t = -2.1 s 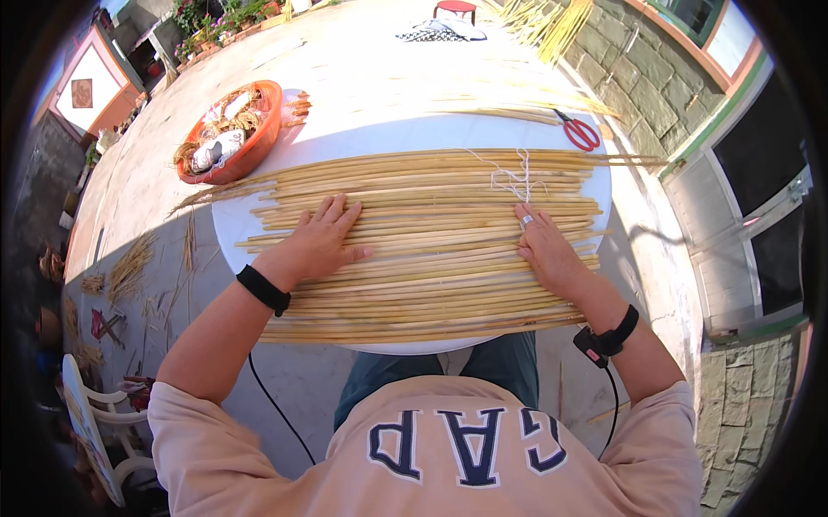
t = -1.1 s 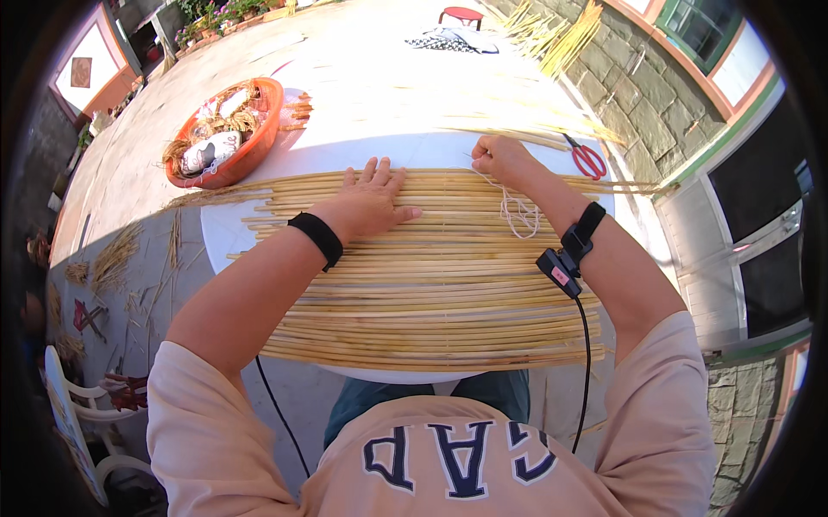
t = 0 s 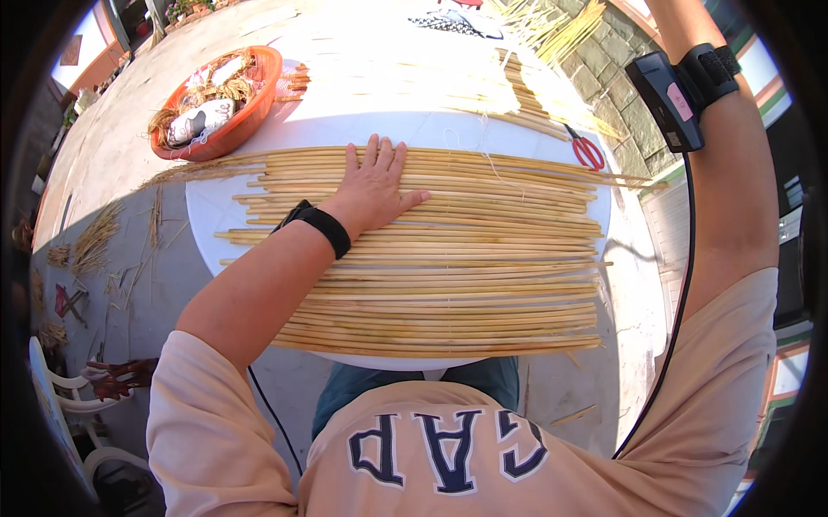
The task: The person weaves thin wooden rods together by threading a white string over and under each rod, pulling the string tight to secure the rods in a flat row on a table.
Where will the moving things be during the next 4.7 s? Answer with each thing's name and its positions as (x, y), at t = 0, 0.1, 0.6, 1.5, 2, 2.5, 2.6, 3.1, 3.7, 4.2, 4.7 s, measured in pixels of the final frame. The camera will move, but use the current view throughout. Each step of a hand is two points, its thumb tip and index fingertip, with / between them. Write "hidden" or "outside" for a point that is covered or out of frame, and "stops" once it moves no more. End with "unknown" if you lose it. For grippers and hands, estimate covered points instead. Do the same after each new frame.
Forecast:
white string with needle: (486, 145) (485, 147) (480, 160) (470, 181) (482, 169) (488, 169) (487, 171) (486, 176) (488, 178) (489, 179) (520, 204)
left hand: (425, 193)/(399, 144) (421, 194)/(395, 145) (409, 181)/(392, 141) (405, 175)/(392, 138) (405, 178)/(388, 137) (440, 259)/(435, 195) (436, 335)/(439, 271) (397, 373)/(425, 320) (202, 377)/(162, 325) (370, 377)/(362, 336) unknown
right hand: outside outside (504, 121)/(515, 125) (471, 239)/(477, 231) (489, 213)/(496, 208) (492, 212)/(498, 207) (491, 212)/(497, 208) (490, 225)/(497, 222) (495, 224)/(501, 222) (501, 222)/(506, 220) (511, 277)/(520, 273)

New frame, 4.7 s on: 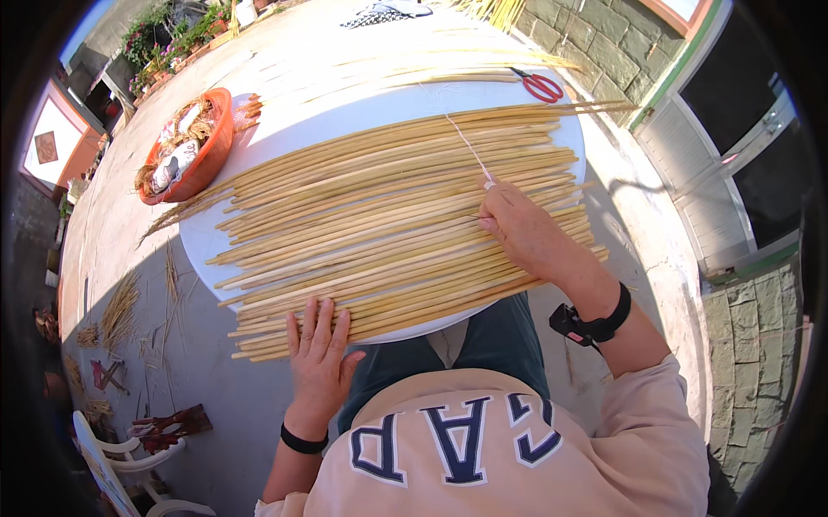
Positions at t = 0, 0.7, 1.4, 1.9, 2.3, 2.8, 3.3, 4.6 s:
white string with needle: (470, 147) (457, 168) (456, 166) (485, 154) (496, 149) (507, 166) (508, 165) (494, 177)
mat of thin wooden rods: (399, 230) (405, 228) (402, 226) (406, 225) (406, 225) (408, 219) stops
right hand: (484, 222)/(492, 216) (465, 278)/(471, 267) (465, 273)/(471, 263) (515, 247)/(519, 243) (547, 241)/(548, 242) (573, 251)/(571, 253) (562, 247)/(564, 249) (554, 259)/(557, 257)

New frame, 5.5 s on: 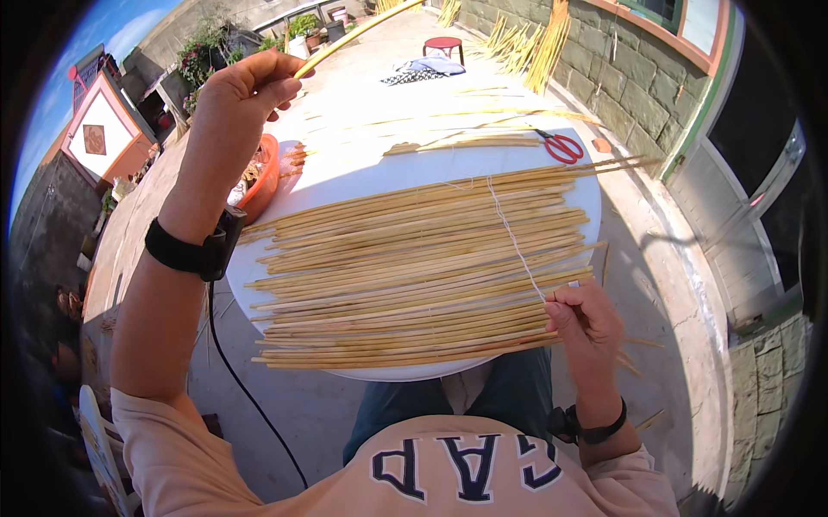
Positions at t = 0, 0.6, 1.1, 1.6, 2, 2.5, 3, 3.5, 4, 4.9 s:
white string with needle: (512, 239) (479, 245) (479, 246) (481, 250) (481, 254) (478, 256) (475, 252) (476, 249) (478, 255) (483, 248)
single thin wooden rod: (339, 44) (432, 224) (441, 234) (436, 223) (462, 268) (448, 277) (441, 275) (448, 268) (453, 290) (470, 285)
left hand: (295, 84)/(303, 74) (385, 250)/(381, 244) (397, 252)/(393, 249) (396, 237)/(391, 240) (395, 276)/(392, 279) (413, 278)/(409, 279) (419, 279)/(415, 277) (412, 279)/(406, 278) (425, 293)/(425, 286) (417, 290)/(414, 290)
right hand: (554, 304)/(554, 301) (456, 328)/(452, 320) (463, 323)/(459, 317) (467, 330)/(463, 326) (438, 356)/(437, 351) (453, 352)/(451, 348) (457, 349)/(454, 348) (461, 330)/(457, 326) (504, 286)/(498, 282) (466, 315)/(461, 313)

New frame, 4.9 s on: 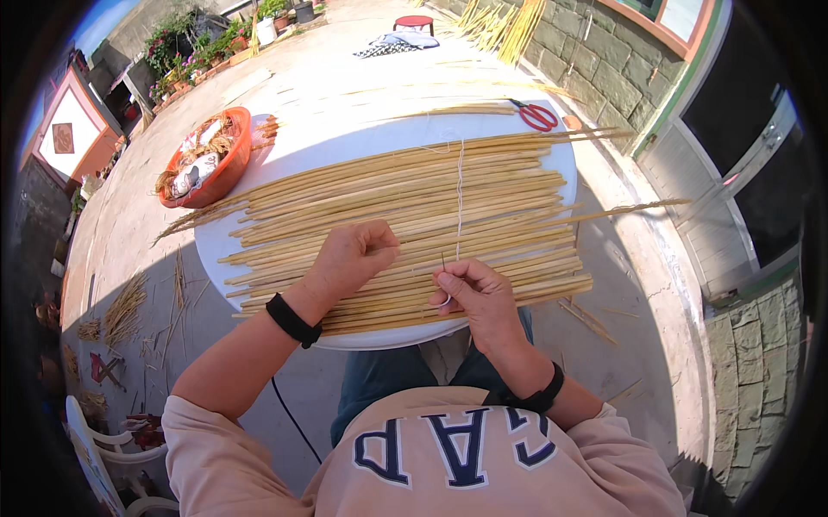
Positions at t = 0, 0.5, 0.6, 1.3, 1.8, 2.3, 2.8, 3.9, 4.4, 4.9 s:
white string with needle: (459, 207) (453, 204) (454, 205) (445, 201) (446, 203) (446, 202) (446, 202) (440, 211) (440, 213) (437, 217)
single thin wooden rod: (446, 247) (455, 238) (453, 238) (435, 235) (438, 236) (442, 235) (438, 234) (433, 258) (427, 267) (428, 285)
left hand: (393, 253)/(390, 254) (377, 253)/(372, 253) (379, 254)/(375, 255) (378, 247)/(375, 247) (384, 249)/(379, 250) (385, 250)/(381, 250) (384, 252)/(380, 252) (393, 270)/(389, 270) (394, 283)/(398, 282) (396, 301)/(400, 297)
right hand: (444, 275)/(439, 274) (417, 285)/(409, 280) (420, 285)/(411, 281) (399, 278)/(397, 280) (404, 275)/(398, 277) (408, 282)/(400, 281) (407, 282)/(400, 283) (415, 294)/(404, 293) (420, 300)/(410, 300) (421, 301)/(414, 309)

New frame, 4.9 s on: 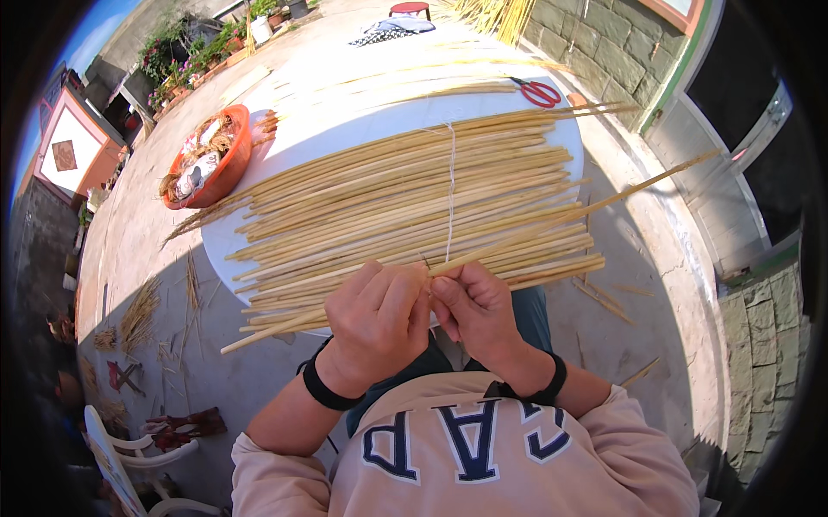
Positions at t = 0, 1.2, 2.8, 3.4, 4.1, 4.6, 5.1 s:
white string with needle: (452, 196) (396, 169) (524, 83) (468, 159) (487, 152) stops
single thin wooden rod: (446, 265) (380, 64) (414, 96) (399, 98) (406, 136) stops
left hand: (415, 282)/(419, 278) (376, 63)/(363, 56) (368, 108)/(363, 104) (387, 101)/(380, 97) (391, 133)/(383, 131) (390, 151)/(389, 141) (387, 143)/(391, 139)
right hand: (439, 282)/(433, 290) (383, 56)/(392, 58) outside (409, 72)/(415, 71) (477, 17)/(485, 20) (484, 19)/(496, 26) (467, 18)/(480, 23)

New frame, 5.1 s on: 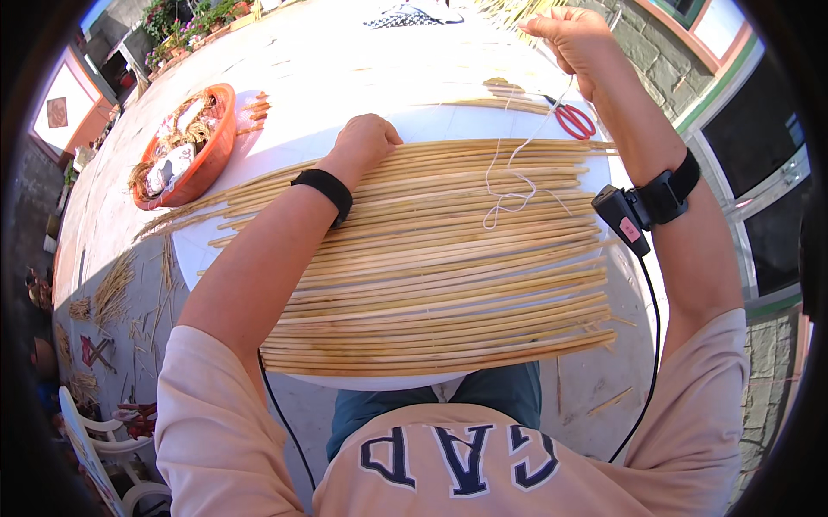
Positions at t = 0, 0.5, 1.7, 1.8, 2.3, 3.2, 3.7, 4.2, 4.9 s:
white string with needle: (514, 191) (512, 188) (515, 181) (518, 187) (518, 187) (511, 201) (498, 188) (504, 162) (506, 175)
single thin wooden rod: (414, 145) (395, 152) (404, 152) (402, 152) (402, 151) (408, 151) stops
left hand: (391, 150)/(397, 145) (393, 158)/(397, 156) (447, 179)/(404, 142) (450, 177)/(408, 142) (450, 173)/(409, 140) unknown
right hand: (521, 23)/(535, 33) (492, 7)/(504, 13) (539, 39)/(544, 44) (553, 56)/(556, 58) (504, 132)/(508, 137) (473, 144)/(475, 138) (461, 129)/(470, 130) (417, 143)/(426, 141) (412, 146)/(418, 142)

